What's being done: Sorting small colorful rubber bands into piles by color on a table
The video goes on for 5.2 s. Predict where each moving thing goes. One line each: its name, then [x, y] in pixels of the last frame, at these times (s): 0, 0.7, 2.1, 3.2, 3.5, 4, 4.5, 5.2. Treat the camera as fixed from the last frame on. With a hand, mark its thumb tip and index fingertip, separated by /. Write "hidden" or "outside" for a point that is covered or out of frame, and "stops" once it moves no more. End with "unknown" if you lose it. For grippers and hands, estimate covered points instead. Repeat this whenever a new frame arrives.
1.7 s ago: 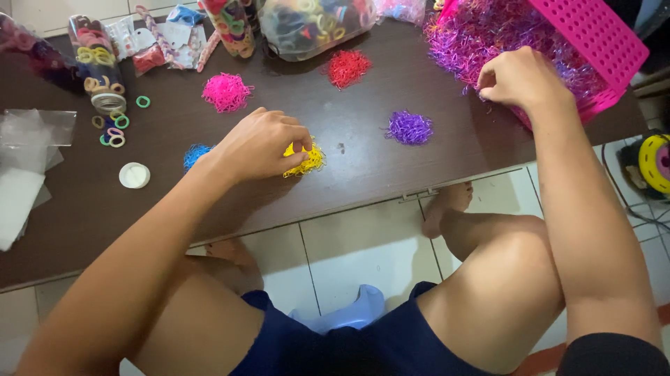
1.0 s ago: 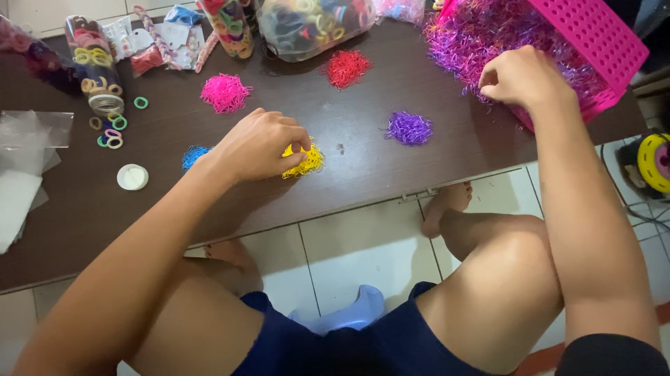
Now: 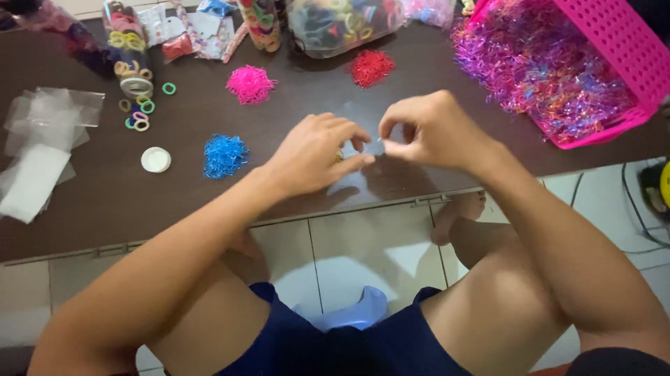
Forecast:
small blue rubber band: [380, 144] [228, 147] hidden hidden hidden hidden hidden hidden
left hand: [370, 157]/[369, 145] [214, 145]/[203, 144] [285, 154]/[280, 139] [271, 72]/[268, 72] [267, 77]/[263, 76] [267, 78]/[266, 74] [305, 126]/[307, 118] [303, 129]/[306, 116]
right hand: [381, 146]/[386, 141] [441, 91]/[438, 87] [515, 91]/[509, 98] [435, 61]/[432, 56] [503, 69]/[497, 69] [532, 81]/[511, 79] [516, 88]/[513, 78] [521, 124]/[520, 127]

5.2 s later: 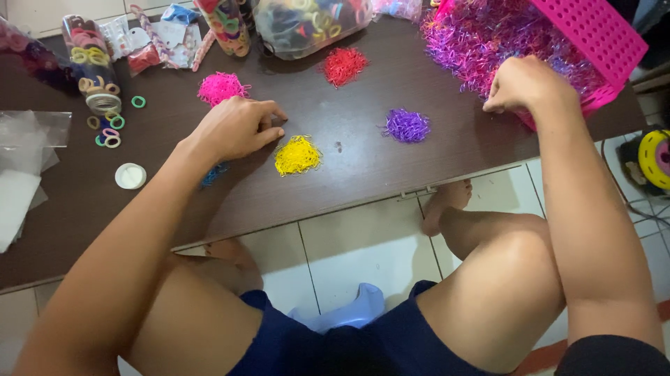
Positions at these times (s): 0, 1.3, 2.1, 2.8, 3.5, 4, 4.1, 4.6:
right hand: [495, 111]/[495, 115] [412, 72]/[391, 57] [467, 92]/[463, 89] [470, 105]/[462, 102] [489, 76]/[472, 82] [490, 114]/[483, 109] [494, 98]/[485, 97] [495, 106]/[495, 96]

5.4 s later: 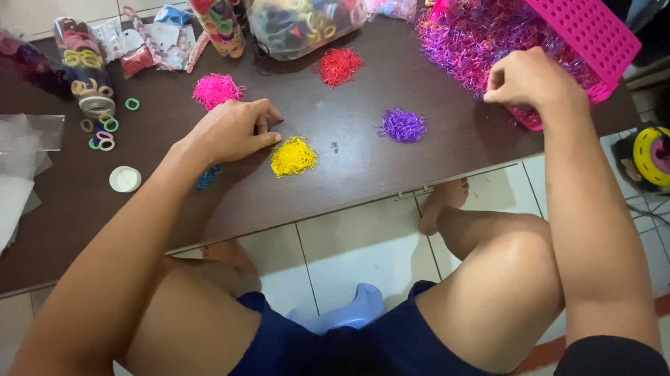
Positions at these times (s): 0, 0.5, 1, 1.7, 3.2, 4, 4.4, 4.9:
left hand: [276, 138]/[276, 122] [276, 138]/[276, 121] [276, 139]/[275, 122] [304, 124]/[304, 112] [267, 117]/[266, 118] [272, 126]/[269, 123] stops
right hand: [491, 98]/[492, 98] [507, 93]/[497, 90] [503, 98]/[499, 95] [418, 103]/[418, 99] [453, 68]/[447, 62] [493, 107]/[517, 90] [495, 107]/[502, 106] [483, 115]/[514, 122]

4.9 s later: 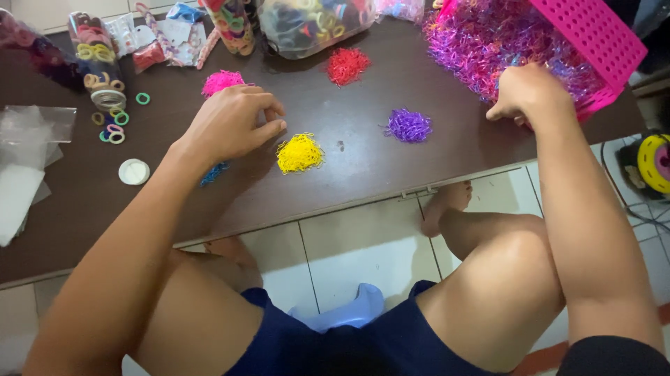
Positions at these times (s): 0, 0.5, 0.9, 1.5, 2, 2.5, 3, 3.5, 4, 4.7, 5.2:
small blue rubber band: hidden [426, 99] [357, 123] [216, 149] hidden hidden hidden hidden hidden hidden hidden
left hand: [282, 125]/[278, 119] [289, 123]/[291, 113] [343, 139]/[341, 123] [205, 151]/[183, 154] [262, 144]/[259, 131] [262, 145]/[261, 128] [263, 144]/[261, 128] [260, 143]/[260, 126] [261, 144]/[261, 127] [337, 146]/[335, 128] [344, 139]/[341, 136]
right hand: [488, 117]/[519, 124] [433, 97]/[431, 94] [369, 128]/[364, 112] [407, 93]/[408, 82] [493, 86]/[484, 85] [503, 115]/[498, 108] [489, 112]/[504, 113] [500, 114]/[499, 107] [494, 118]/[496, 109] [384, 121]/[386, 109] [361, 133]/[361, 124]

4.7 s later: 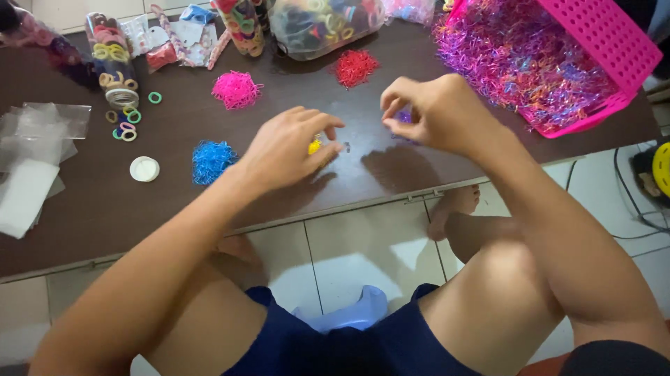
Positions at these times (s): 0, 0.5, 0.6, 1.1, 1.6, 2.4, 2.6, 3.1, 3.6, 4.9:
small pink rubber band: hidden hidden hidden hidden hidden hidden hidden hidden [446, 89] [349, 135]
left hand: [342, 147]/[340, 129] [348, 140]/[346, 137] [342, 142]/[339, 140] [343, 155]/[341, 152] [341, 152]/[336, 151] [339, 152]/[336, 150] [339, 153]/[336, 149] [338, 152]/[334, 149] [337, 152]/[333, 148] [343, 140]/[342, 137]
right hand: [389, 123]/[390, 111] [366, 135]/[366, 126] [378, 128]/[374, 116] [490, 72]/[471, 75] [490, 83]/[482, 80] [478, 88]/[472, 81] [474, 89]/[472, 82] [475, 84]/[473, 84] [455, 86]/[452, 85] [359, 138]/[355, 132]

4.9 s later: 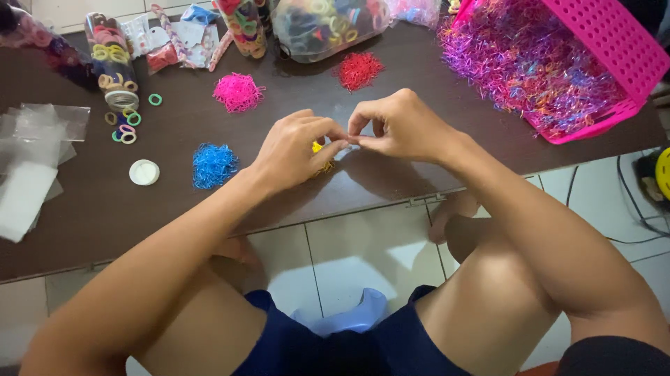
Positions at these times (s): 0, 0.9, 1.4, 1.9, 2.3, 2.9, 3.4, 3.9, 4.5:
left hand: [344, 145]/[343, 142] [288, 111]/[285, 99] [307, 131]/[305, 120] [334, 147]/[329, 127] [344, 142]/[337, 121] [291, 154]/[279, 119] [336, 176]/[314, 122] [334, 174]/[317, 118] [336, 162]/[327, 137]
right hand: [360, 143]/[356, 137] [462, 102]/[458, 101] [415, 82]/[391, 73] [458, 45]/[445, 42] [433, 33]/[424, 26] [443, 81]/[438, 72] [431, 92]/[429, 88] [382, 144]/[397, 94] [393, 110]/[396, 109]

